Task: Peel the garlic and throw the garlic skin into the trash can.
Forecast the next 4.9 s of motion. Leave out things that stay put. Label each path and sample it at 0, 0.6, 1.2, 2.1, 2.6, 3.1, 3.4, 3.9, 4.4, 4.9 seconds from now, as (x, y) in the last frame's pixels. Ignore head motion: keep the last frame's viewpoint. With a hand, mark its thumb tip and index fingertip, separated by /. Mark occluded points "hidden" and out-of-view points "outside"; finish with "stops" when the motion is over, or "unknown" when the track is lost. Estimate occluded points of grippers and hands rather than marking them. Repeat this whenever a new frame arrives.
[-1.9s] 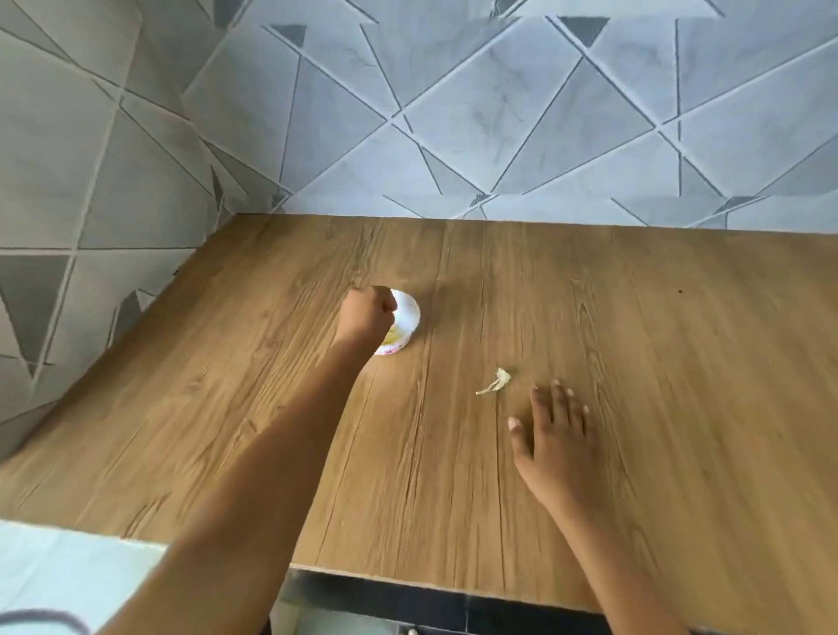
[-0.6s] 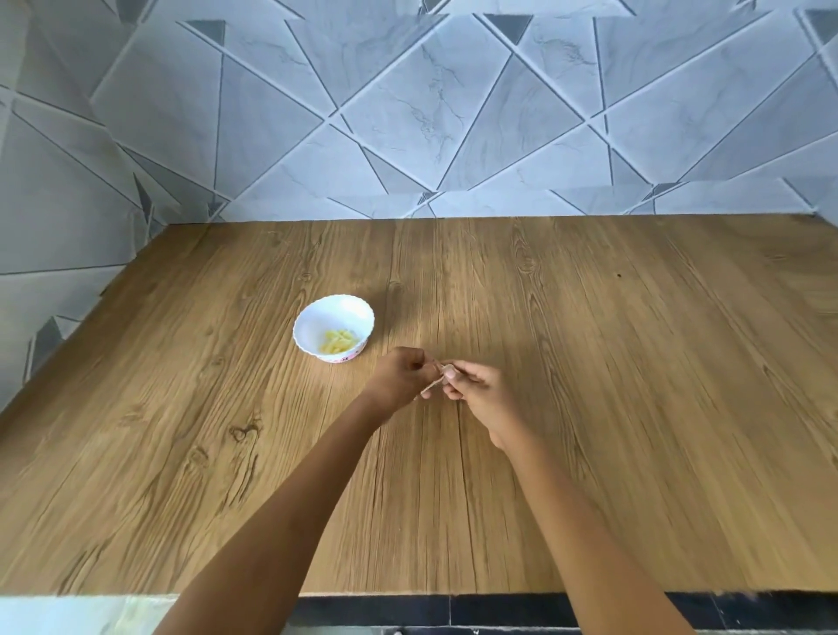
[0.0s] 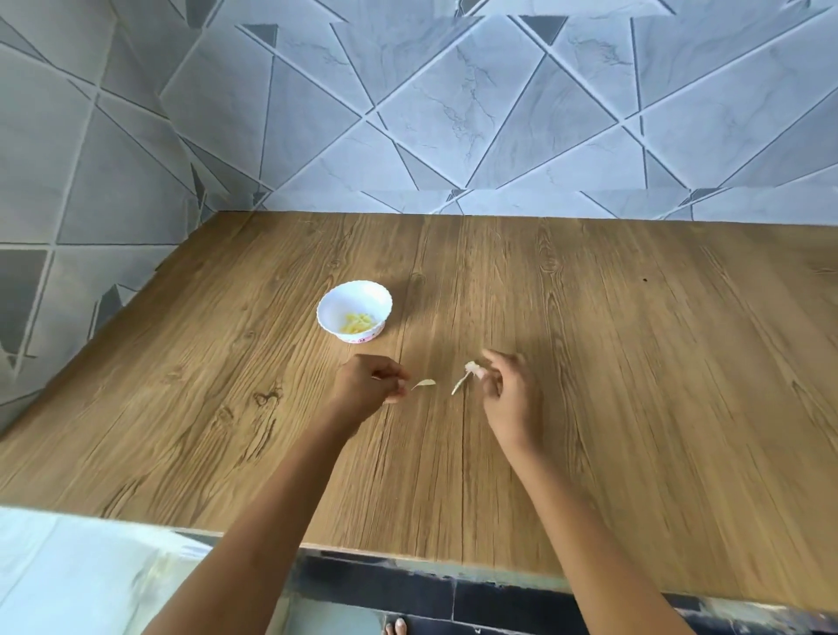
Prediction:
small garlic clove: (424, 382) hidden hidden (411, 427) (399, 423) (404, 422) (399, 428) (405, 426) (398, 429) (393, 429)
left hand: (394, 385)/(406, 380) (400, 398)/(413, 398) (403, 433)/(399, 429) (401, 421)/(399, 435) (389, 420)/(395, 425) (384, 406)/(378, 423) (392, 421)/(394, 425) (394, 420)/(392, 420) (386, 424)/(390, 436) (386, 422)/(388, 431)
right hand: (481, 373)/(483, 354) (440, 440)/(452, 409) (430, 449)/(449, 421) (425, 425)/(422, 434) (402, 431)/(399, 428) (402, 431)/(403, 427) (400, 436)/(394, 438) (409, 422)/(408, 439) (406, 430)/(398, 430) (407, 441)/(402, 437)

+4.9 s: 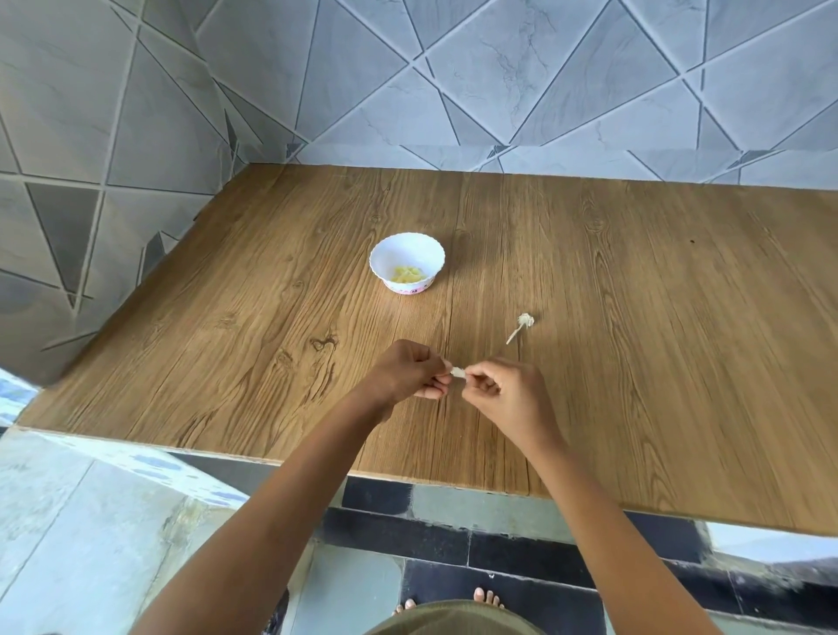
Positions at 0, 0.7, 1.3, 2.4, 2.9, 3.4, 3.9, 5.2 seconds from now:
garlic stalk with root base: (524, 323) (524, 323) (524, 323) (524, 323) (524, 323) (524, 323) (524, 323) (588, 370)
small garlic clove: (457, 372) (458, 376) (453, 362) (451, 358) (387, 331) stops
papery garlic skin scraps: hidden hidden hidden (434, 380) (434, 380) (481, 380) (495, 375) (525, 376)
left hand: (450, 365)/(453, 373) (448, 368)/(455, 378) (441, 358)/(449, 365) (438, 357)/(446, 354) (394, 358)/(417, 350) (475, 381)/(494, 370) (498, 358)/(512, 357) (512, 365)/(527, 361)
right hand: (469, 384)/(466, 379) (465, 387)/(463, 378) (451, 376)/(455, 363) (467, 363)/(463, 385) (475, 391)/(477, 368) (525, 380)/(521, 361) (541, 365)/(519, 359) (594, 356)/(579, 342)

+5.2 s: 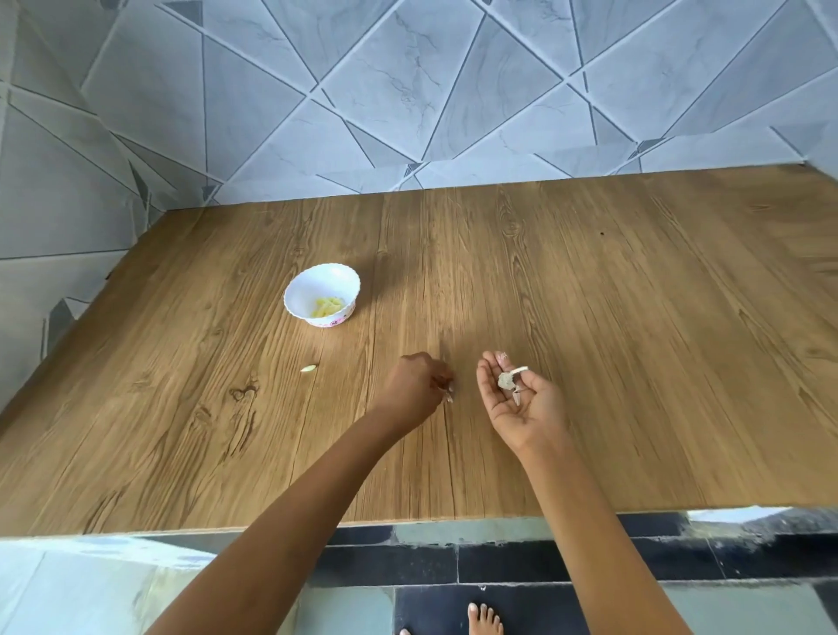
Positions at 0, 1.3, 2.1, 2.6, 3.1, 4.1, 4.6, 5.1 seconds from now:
garlic stalk with root base: (508, 378) (422, 386) outside hidden hidden hidden hidden hidden
papery garlic skin scraps: (449, 394) (425, 395) outside hidden hidden hidden hidden hidden
left hand: (434, 385)/(450, 378) (392, 378)/(414, 371) outside outside outside outside (260, 390)/(271, 365) (315, 293)/(324, 290)
right hand: (508, 365)/(488, 355) (414, 371)/(403, 365) outside (187, 633)/outside (192, 618)/outside outside (322, 393)/(361, 372) (395, 376)/(416, 360)

